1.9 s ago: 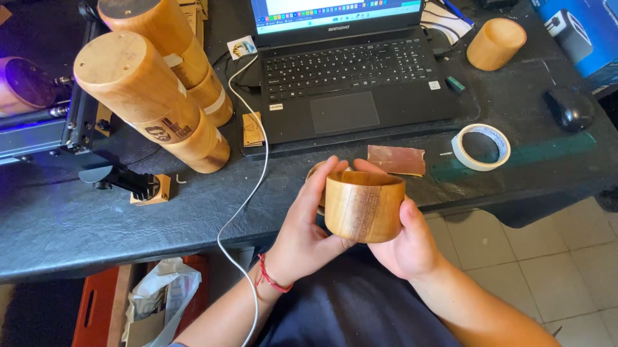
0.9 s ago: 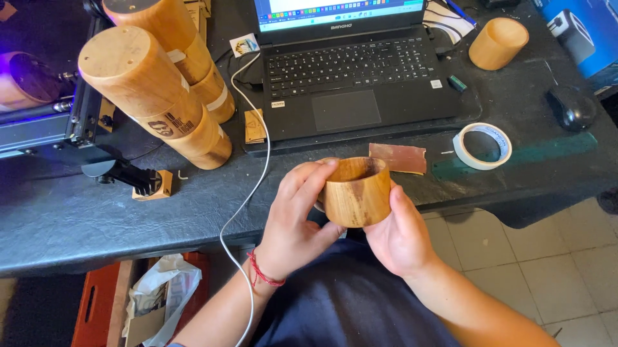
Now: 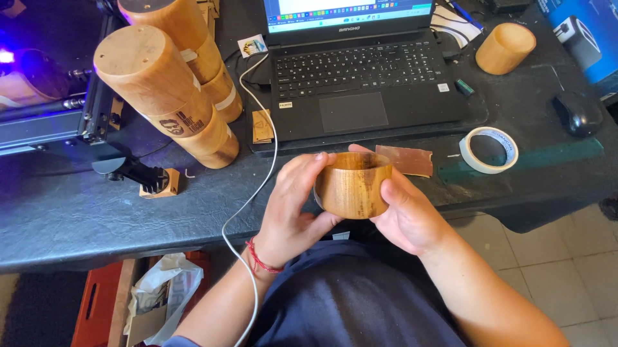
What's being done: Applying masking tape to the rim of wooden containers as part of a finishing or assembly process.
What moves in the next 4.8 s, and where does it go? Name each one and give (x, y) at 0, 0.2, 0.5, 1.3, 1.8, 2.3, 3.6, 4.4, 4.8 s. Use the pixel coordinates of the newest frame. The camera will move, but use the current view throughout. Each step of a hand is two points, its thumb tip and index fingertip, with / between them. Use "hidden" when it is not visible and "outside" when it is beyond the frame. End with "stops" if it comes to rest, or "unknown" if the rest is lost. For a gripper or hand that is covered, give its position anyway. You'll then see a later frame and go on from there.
wooden cup with dark base: (355, 186) (360, 192) (358, 195) (348, 196) (347, 205) (358, 202) (358, 191) (363, 189) (356, 192)
left hand: (349, 209)/(322, 155) (353, 216)/(321, 157) (352, 220)/(322, 155) (348, 225)/(326, 156) (346, 223)/(326, 166) (359, 234)/(327, 170) (349, 212)/(333, 158) (356, 210)/(338, 151) (363, 222)/(334, 152)
right hand: (381, 185)/(353, 148) (403, 173)/(346, 153) (403, 174)/(345, 163) (395, 180)/(340, 171) (394, 193)/(348, 165) (398, 195)/(363, 161) (397, 181)/(364, 154) (395, 200)/(382, 150) (385, 207)/(379, 153)

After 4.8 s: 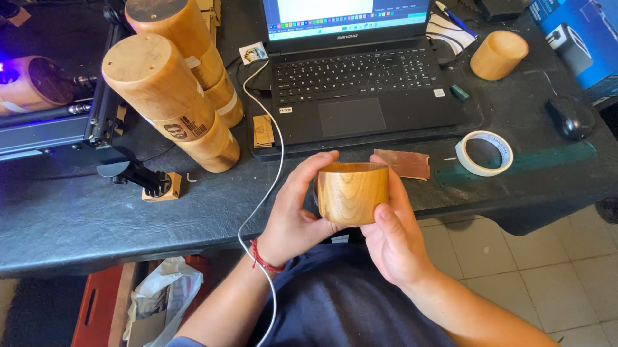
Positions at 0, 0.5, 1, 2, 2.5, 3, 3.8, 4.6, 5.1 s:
wooden cup with dark base: (352, 194) (349, 206) (349, 212) (353, 197) (350, 193) (349, 185) (344, 180) (340, 173) (343, 168)
light wooden cup: (316, 192) (316, 192) (316, 192) (316, 192) (316, 192) (316, 192) (332, 210) (335, 209) (342, 216)
left hand: (359, 223)/(331, 156) (355, 235)/(334, 186) (351, 234)/(335, 186) (359, 231)/(337, 177) (355, 226)/(333, 168) (360, 222)/(346, 211) (325, 215)/(307, 158) (348, 219)/(314, 151) (348, 221)/(321, 154)
right hand: (380, 208)/(375, 156) (360, 232)/(363, 177) (364, 237)/(367, 187) (357, 236)/(383, 164) (354, 225)/(384, 163) (378, 209)/(371, 151) (362, 199)/(327, 158) (352, 203)/(351, 138) (366, 173)/(353, 134)

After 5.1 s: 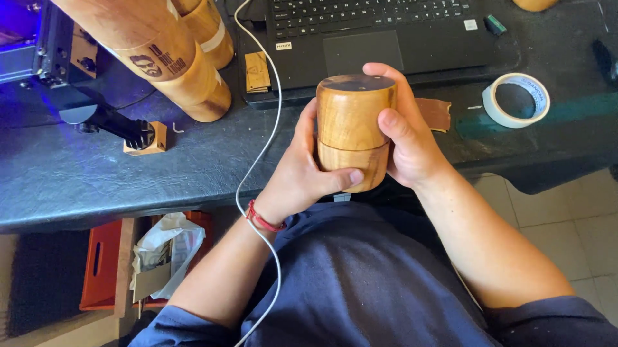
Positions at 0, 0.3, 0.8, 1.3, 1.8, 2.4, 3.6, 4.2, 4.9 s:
wooden cup with dark base: (355, 112) (358, 113) (360, 113) (353, 110) (354, 110) (452, 99) (455, 101) (452, 101) (447, 102)
light wooden cup: (352, 169) (354, 170) (356, 171) (344, 154) (336, 155) (333, 142) (374, 156) (374, 157) (393, 178)
left hand: (359, 176)/(328, 96) (356, 178)/(334, 92) (362, 181)/(341, 86) (354, 166)/(333, 88) (351, 173)/(321, 81) (303, 159)/(337, 106) (395, 216)/(358, 133) (395, 203)/(349, 125) (367, 198)/(367, 187)
right hand: (384, 116)/(368, 69) (394, 117)/(368, 71) (387, 138)/(374, 67) (378, 137)/(368, 71) (357, 147)/(382, 64) (504, 127)/(412, 84) (507, 116)/(418, 96) (501, 117)/(417, 93) (499, 115)/(404, 99)

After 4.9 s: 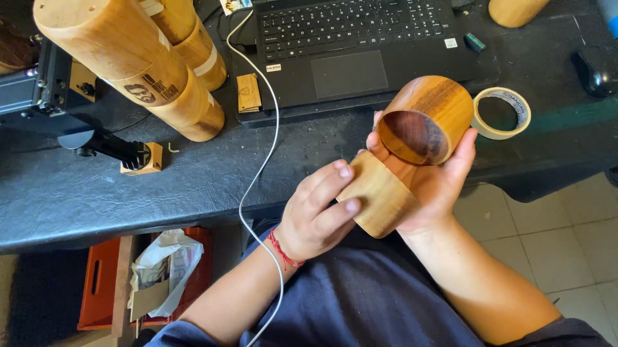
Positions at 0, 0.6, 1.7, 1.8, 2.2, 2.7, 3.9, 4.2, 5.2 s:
wooden cup with dark base: (426, 120) (444, 121) (427, 122) (424, 123) (421, 122) (416, 120) (338, 123) stops
light wooden cup: (378, 194) (369, 184) (370, 178) (369, 177) (366, 177) (365, 180) (332, 164) (335, 167) (335, 168)
left hand: (356, 213)/(354, 203) (337, 204)/(331, 148) (347, 209)/(330, 150) (346, 208)/(328, 143) (335, 199)/(354, 162) (376, 229)/(335, 156) (335, 181)/(311, 115) (323, 168)/(308, 121) (316, 162)/(309, 127)
right hand: (474, 133)/(386, 118) (485, 140)/(397, 131) (463, 144)/(392, 122) (463, 142)/(387, 122) (452, 144)/(392, 123) (451, 140)/(381, 125) (344, 159)/(350, 89) (362, 158)/(359, 85) (359, 158)/(348, 123)

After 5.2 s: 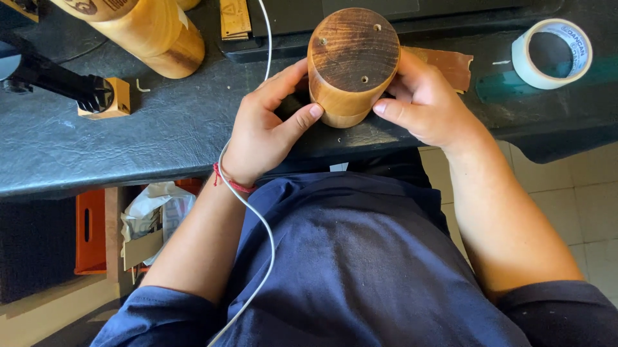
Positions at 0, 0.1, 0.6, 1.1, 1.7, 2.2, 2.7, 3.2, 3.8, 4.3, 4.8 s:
left hand: (320, 109)/(312, 60) (317, 110)/(310, 62) (318, 107)/(312, 63) (313, 103)/(309, 74) (313, 102)/(309, 75) (338, 179)/(338, 167) (331, 171)/(327, 147) (302, 128)/(292, 60) (312, 135)/(295, 86) (312, 133)/(292, 60) (310, 125)/(309, 54)
right hand: (374, 105)/(363, 58) (372, 106)/(362, 55) (372, 106)/(362, 54) (374, 106)/(363, 54) (374, 106)/(364, 54) (372, 55)/(347, 30) (406, 95)/(384, 27) (396, 157)/(411, 75) (388, 80)/(384, 35) (376, 115)/(377, 68) (376, 138)/(382, 88)

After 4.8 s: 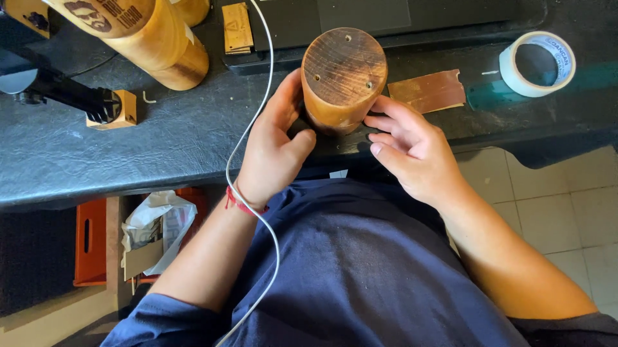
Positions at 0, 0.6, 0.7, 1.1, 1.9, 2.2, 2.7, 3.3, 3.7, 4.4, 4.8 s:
wooden cup with dark base: (344, 74) (345, 77) (356, 79) (371, 75) (376, 73) (381, 70) (379, 70) (374, 71) stops
light wooden cup: (336, 125) (336, 127) (342, 131) (345, 121) (344, 117) (348, 115) (349, 117) (355, 122) stops
left hand: (308, 134)/(307, 68) (308, 155)/(298, 89) (313, 180)/(306, 110) (343, 210)/(348, 140) (319, 146)/(305, 67) (314, 165)/(316, 96) (316, 155)/(325, 91) (321, 160)/(326, 86) (322, 159)/(327, 85) (327, 149)/(323, 92) (325, 155)/(323, 92)
right hand: (372, 146)/(376, 99) (377, 148)/(383, 88) (385, 137)/(378, 78) (400, 50)/(386, 72) (414, 129)/(400, 89) (418, 105)/(405, 81) (412, 130)/(403, 114) (406, 143)/(396, 88) (404, 142)/(398, 83) (394, 129)/(390, 81) (398, 134)/(390, 83)

